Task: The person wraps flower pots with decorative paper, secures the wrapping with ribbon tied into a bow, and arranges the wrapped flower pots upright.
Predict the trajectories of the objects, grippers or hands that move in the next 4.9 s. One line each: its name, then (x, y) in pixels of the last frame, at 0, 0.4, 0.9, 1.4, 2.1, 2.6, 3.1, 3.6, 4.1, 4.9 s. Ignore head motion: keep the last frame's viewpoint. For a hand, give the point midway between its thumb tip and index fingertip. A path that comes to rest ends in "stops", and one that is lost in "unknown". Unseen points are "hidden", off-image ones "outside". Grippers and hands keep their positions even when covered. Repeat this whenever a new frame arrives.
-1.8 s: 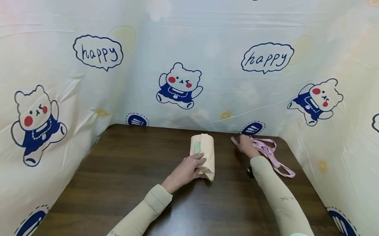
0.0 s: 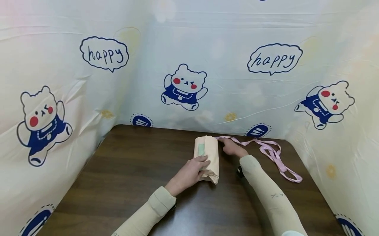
pink satin ribbon: (269, 151) (269, 150) (270, 151) (270, 151) (270, 151) (270, 151) (271, 150) (268, 151) (254, 151) (232, 150)
left hand: (202, 167) (202, 167) (204, 167) (207, 168) (194, 156) (188, 141) (191, 145) (180, 145) (160, 141) (131, 144)
right hand: (215, 143) (212, 141) (210, 154) (206, 165) (204, 164) stops

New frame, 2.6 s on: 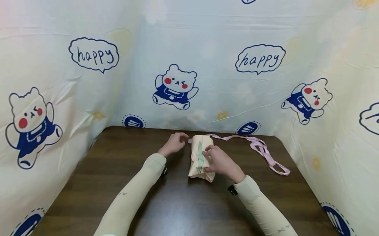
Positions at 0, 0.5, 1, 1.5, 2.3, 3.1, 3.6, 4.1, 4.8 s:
pink satin ribbon: (259, 146) (260, 146) (257, 146) (244, 147) (223, 147) stops
left hand: (181, 140) (184, 144) (173, 144) (153, 141) (124, 145) (123, 141) (176, 151) (196, 160) (198, 163)
right hand: (196, 161) (196, 162) (196, 162) (196, 162) (196, 163) (196, 162) (195, 162) (196, 161) (217, 155)

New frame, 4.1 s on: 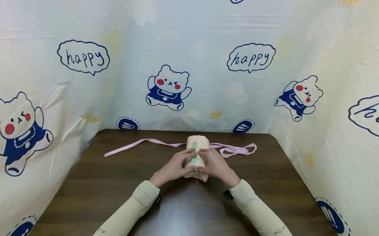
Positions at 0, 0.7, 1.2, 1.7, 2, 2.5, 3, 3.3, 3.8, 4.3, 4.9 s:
pink satin ribbon: (219, 146) (219, 146) (227, 147) (230, 149) (232, 150) (230, 157) (231, 159) (228, 157) stops
right hand: (191, 162) (212, 155) (234, 166) unknown

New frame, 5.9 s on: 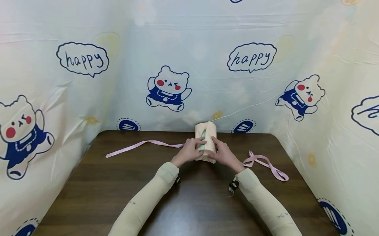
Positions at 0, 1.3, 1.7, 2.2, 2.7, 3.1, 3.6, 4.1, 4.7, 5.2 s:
green flower pot wrapped in peach paper: (205, 142) (186, 158) (182, 160) (192, 156) (198, 159) stops
pink satin ribbon: (248, 163) (248, 163) (248, 163) (248, 163) (248, 163) (248, 163) (248, 163) (248, 163) (226, 163) (226, 163)
left hand: (200, 147) (181, 166) (178, 168) (189, 164) (193, 166) (194, 165) (188, 158) (171, 152) (119, 151) (125, 160)
right hand: (204, 146) (185, 164) (182, 166) (192, 163) (196, 165) (194, 164) (191, 165) (193, 167) stops

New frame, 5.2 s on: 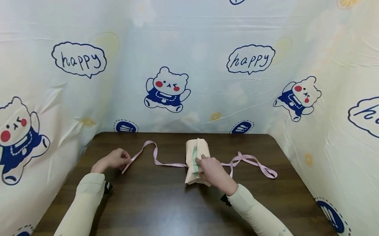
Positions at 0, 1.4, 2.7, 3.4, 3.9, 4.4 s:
green flower pot wrapped in peach paper: (198, 161) (189, 162) stops
pink satin ribbon: (226, 164) (172, 167) (221, 166) stops
left hand: (123, 162) (84, 89) (201, 141) (188, 167) stops

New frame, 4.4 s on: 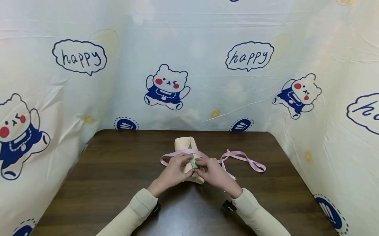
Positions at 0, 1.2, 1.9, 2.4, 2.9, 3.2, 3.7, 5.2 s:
pink satin ribbon: (221, 162) (218, 162) (218, 161) (191, 147) (169, 145) (173, 153) (173, 153) (175, 149)
left hand: (188, 164) (190, 168) (192, 167) (193, 167) (192, 168) (191, 168) (187, 164) (145, 150)
right hand: (188, 168) (222, 167) (214, 138) (175, 126) (144, 131) (167, 140) (189, 166) (184, 167)

